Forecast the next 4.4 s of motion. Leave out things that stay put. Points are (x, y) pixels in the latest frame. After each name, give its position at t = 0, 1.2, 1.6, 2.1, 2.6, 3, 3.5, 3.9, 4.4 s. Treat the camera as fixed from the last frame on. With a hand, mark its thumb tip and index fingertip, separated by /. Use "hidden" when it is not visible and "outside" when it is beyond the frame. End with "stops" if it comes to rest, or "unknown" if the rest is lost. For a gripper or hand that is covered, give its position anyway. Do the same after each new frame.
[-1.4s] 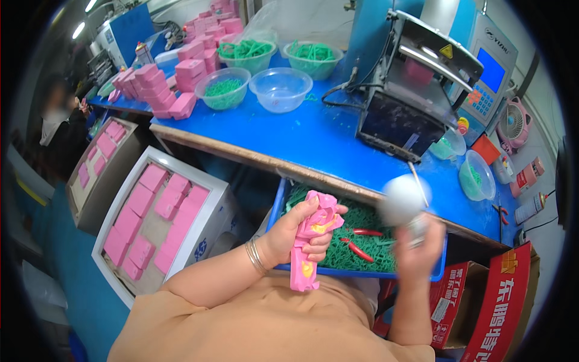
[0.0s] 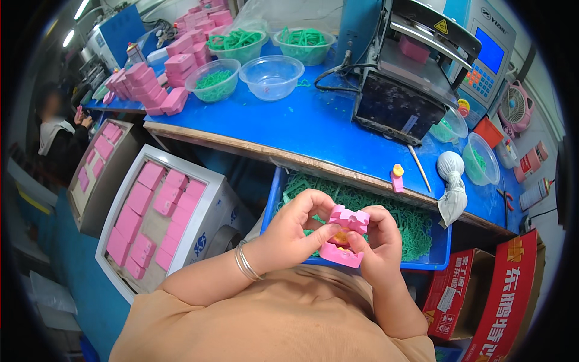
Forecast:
pink rubber mold: (345, 235) (332, 236) (331, 248) (330, 267) (334, 262) (340, 248) (327, 250) (330, 250) (338, 246)
small pink mold insert with yellow tip: (397, 177) (361, 223) (346, 243) (338, 247) hidden hidden hidden hidden hidden
left hand: (335, 229)/(334, 209) (314, 232)/(325, 217) (323, 246)/(345, 229) (332, 269)/(334, 252) (342, 266)/(337, 254) (341, 250)/(336, 239) (330, 225)/(330, 222) (331, 232)/(331, 225) (335, 247)/(335, 228)
right hand: (347, 233)/(357, 221) (368, 225)/(377, 217) (355, 249)/(361, 239) (345, 226)/(355, 233) (343, 226)/(352, 238) (352, 229)/(348, 229) (323, 258)/(319, 245) (326, 259)/(321, 245) (345, 238)/(352, 225)

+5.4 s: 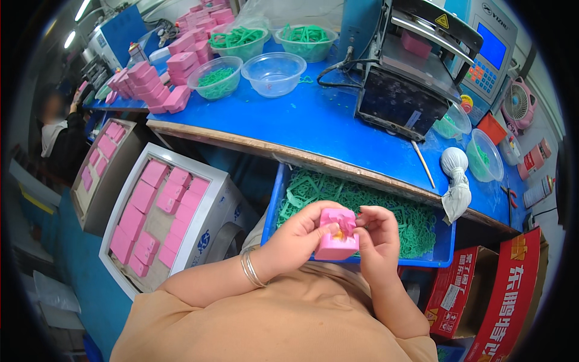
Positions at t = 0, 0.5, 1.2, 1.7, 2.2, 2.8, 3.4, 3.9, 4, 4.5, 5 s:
pink rubber mold: (337, 233) (336, 227) (341, 239) (310, 134) (316, 97) (329, 117) (368, 225) (387, 154) (420, 122) (431, 100) (439, 73)
pink rubber mold: (416, 44) (416, 44) (416, 44) (417, 45) (432, 82) (338, 140) (325, 124) (325, 124) (328, 125) (308, 126) hidden
clear acrylic plate: (416, 71) (416, 71) (416, 71) (415, 68) (417, 119) (334, 218) (383, 212) (377, 201) (408, 170) (430, 142) (434, 107)
left hand: (337, 226)/(345, 210) (339, 242)/(345, 208) (342, 270)/(355, 213) (307, 155)/(306, 101) (333, 135)/(302, 65) (339, 149)/(326, 100) (345, 251)/(357, 251) (321, 146)/(310, 118) (337, 140)/(322, 105) (317, 145)/(303, 107) unknown
right hand: (351, 231)/(359, 213) (342, 237)/(353, 229) (352, 236)/(346, 213) (453, 86)/(423, 93) (450, 164)/(422, 139) (369, 247)/(344, 220) (350, 271)/(340, 242) (407, 248)/(379, 213) (436, 224)/(406, 184) (455, 184)/(424, 150) (465, 144)/(431, 116)

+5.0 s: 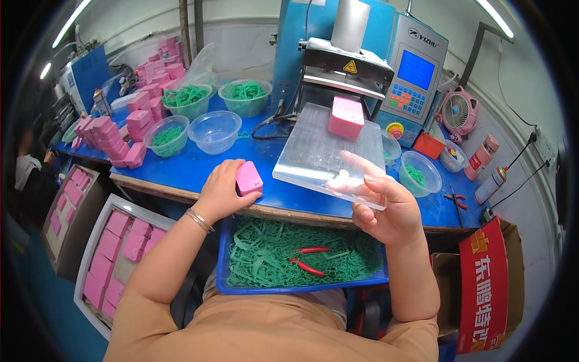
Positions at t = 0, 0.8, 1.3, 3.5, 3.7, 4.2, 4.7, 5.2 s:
pink rubber mold: (346, 118) (336, 92) hidden hidden hidden hidden hidden hidden
pink rubber mold: hidden hidden (249, 179) (127, 260) stops
pink rubber mold: (115, 291) (115, 291) (115, 291) (121, 290) (119, 263) (270, 253) (262, 268) (245, 263)
clear acrylic plate: (332, 154) (334, 110) (335, 106) hidden hidden (330, 108) stops
right hand: (373, 175)/(345, 156) (367, 123)/(349, 130) (364, 123)/(345, 135) (387, 120)/(382, 133) (350, 153)/(343, 169) (267, 246)/(269, 238) (277, 261)/(281, 276) (299, 237)/(294, 265)

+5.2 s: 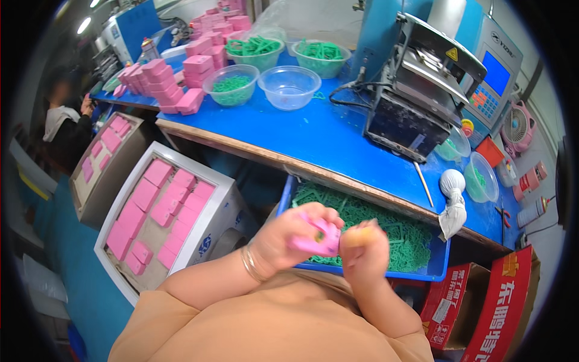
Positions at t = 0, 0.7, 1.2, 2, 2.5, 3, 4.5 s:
pink rubber mold: (317, 237) (338, 230) (319, 218) (299, 234) (304, 234) (316, 233) (318, 239)
small pink mold insert with yellow tip: (359, 236) (408, 187) stops
green wax ring: hidden hidden (314, 205) (315, 237) (316, 228) hidden (324, 236)
left hand: (308, 226)/(309, 217) (335, 243)/(326, 219) (301, 203)/(327, 190) (293, 195)/(316, 197) (296, 189)/(325, 210) (333, 237)/(335, 206) (316, 203)/(329, 196)
right hand: (375, 216)/(363, 245) (353, 225)/(337, 231) (356, 232)/(334, 232) (323, 240)/(320, 226) (337, 227)/(334, 229) (326, 228)/(331, 225) (328, 241)/(332, 232)

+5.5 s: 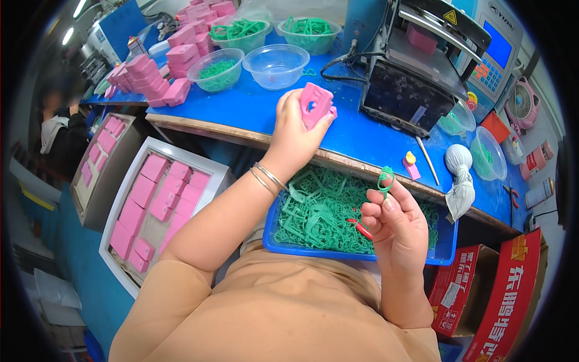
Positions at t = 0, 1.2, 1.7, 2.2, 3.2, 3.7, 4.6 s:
pink rubber mold: (317, 105) (315, 117) stops
green wax ring: (385, 180) (345, 230) (341, 221) (340, 225) (346, 222) (348, 218) hidden
left hand: (332, 120)/(312, 95) (337, 224)/(338, 216) (340, 234)/(336, 226) (339, 238)/(338, 231) (333, 232)/(333, 224) (335, 237)/(337, 229) (329, 146)/(302, 105)
right hand: (392, 199)/(384, 177) (341, 213)/(335, 230) (347, 230)/(347, 219) (349, 231)/(349, 227) (346, 228)/(350, 224) (359, 211)/(355, 217) (416, 164)/(428, 152)

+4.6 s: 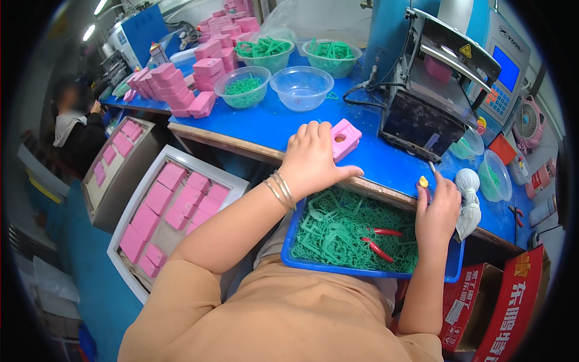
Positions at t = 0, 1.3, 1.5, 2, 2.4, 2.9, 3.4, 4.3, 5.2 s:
pink rubber mold: (342, 139) (366, 238) (365, 254) (357, 246) (352, 253) (354, 271) (364, 255) (355, 262) (362, 259)
small pink mold insert with yellow tip: (423, 186) (397, 242) (402, 252) (421, 224) (369, 243) (357, 253) hidden hidden hidden
left hand: (348, 168)/(325, 128) (358, 238)/(357, 216) (361, 260)/(371, 225) (339, 237)/(355, 219) (339, 245)/(356, 225) (352, 268)/(361, 249) (364, 267)/(354, 251) (363, 240)/(358, 236) (362, 254)/(379, 231)
right hand: (427, 187)/(439, 176) (367, 238)/(371, 224) (370, 242)/(377, 229) (402, 231)/(407, 216) (375, 253)/(378, 241) (357, 251)/(376, 246) (375, 236)/(371, 237) (344, 267)/(342, 256) (365, 255)/(371, 242)

